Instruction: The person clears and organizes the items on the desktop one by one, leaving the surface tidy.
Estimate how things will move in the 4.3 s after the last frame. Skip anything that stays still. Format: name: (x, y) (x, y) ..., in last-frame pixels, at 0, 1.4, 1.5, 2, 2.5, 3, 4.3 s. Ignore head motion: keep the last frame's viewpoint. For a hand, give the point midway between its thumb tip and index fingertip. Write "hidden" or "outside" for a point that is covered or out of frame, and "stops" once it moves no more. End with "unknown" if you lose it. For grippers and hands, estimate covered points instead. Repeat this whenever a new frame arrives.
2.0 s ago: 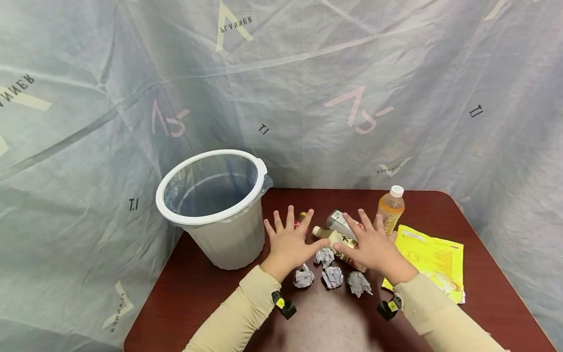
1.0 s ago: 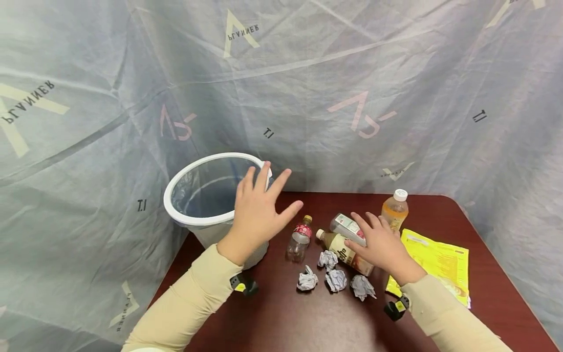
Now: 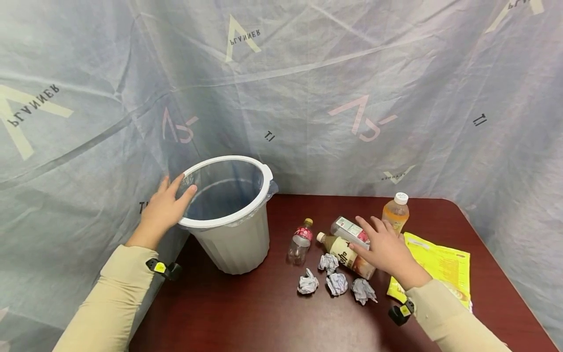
white plastic trash bin: (230, 214) (247, 212) (247, 212) (247, 212) (247, 213) (247, 213) hidden
orange drink bottle with white cap: (395, 216) (395, 216) (395, 216) (390, 220) (390, 196) (375, 161) hidden
left hand: (189, 179) (210, 175) (210, 175) (208, 176) (210, 177) (215, 179) unknown
right hand: (355, 231) (408, 204) (405, 206) (397, 211) (396, 185) (378, 150) unknown

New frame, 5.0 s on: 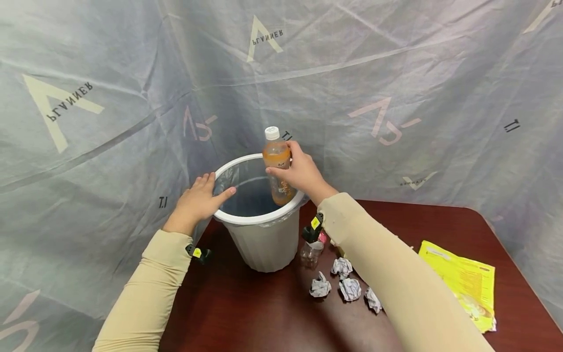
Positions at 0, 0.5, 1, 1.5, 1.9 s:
orange drink bottle with white cap: (278, 167) (265, 174) (248, 208) stops
right hand: (275, 156) (263, 167) (260, 170) (292, 149) (332, 149)

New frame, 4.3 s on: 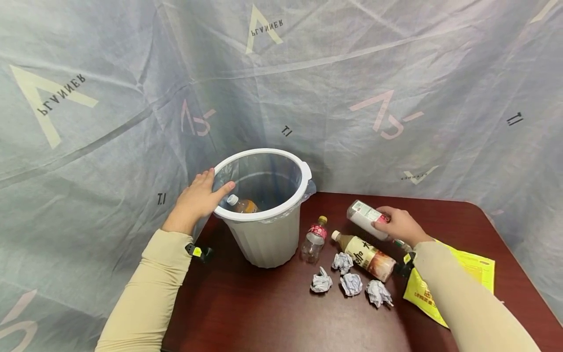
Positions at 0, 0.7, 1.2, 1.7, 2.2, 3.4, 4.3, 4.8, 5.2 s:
clear bottle with white and red label: (373, 222) (369, 179) (342, 150) (295, 156) (280, 176) hidden hidden hidden hidden
right hand: (375, 218) (369, 172) (343, 142) (297, 150) (279, 152) (349, 171) (448, 215) (486, 254) (485, 273)

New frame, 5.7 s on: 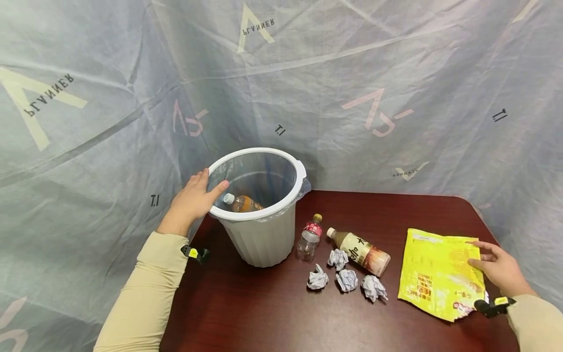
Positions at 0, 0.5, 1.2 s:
yellow snack bag: (442, 274) (446, 240) (424, 179)
right hand: (473, 251) (479, 211) (464, 146)

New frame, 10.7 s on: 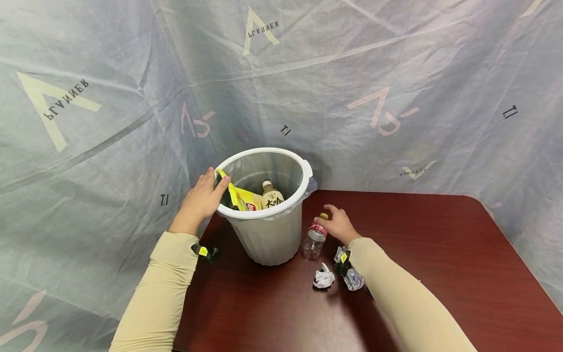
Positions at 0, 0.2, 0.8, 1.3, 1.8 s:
small clear cola bottle with red label: (315, 237) (315, 237) (316, 237) (330, 200) (330, 152)
right hand: (321, 213) (317, 222) (317, 225) (330, 188) (327, 139)

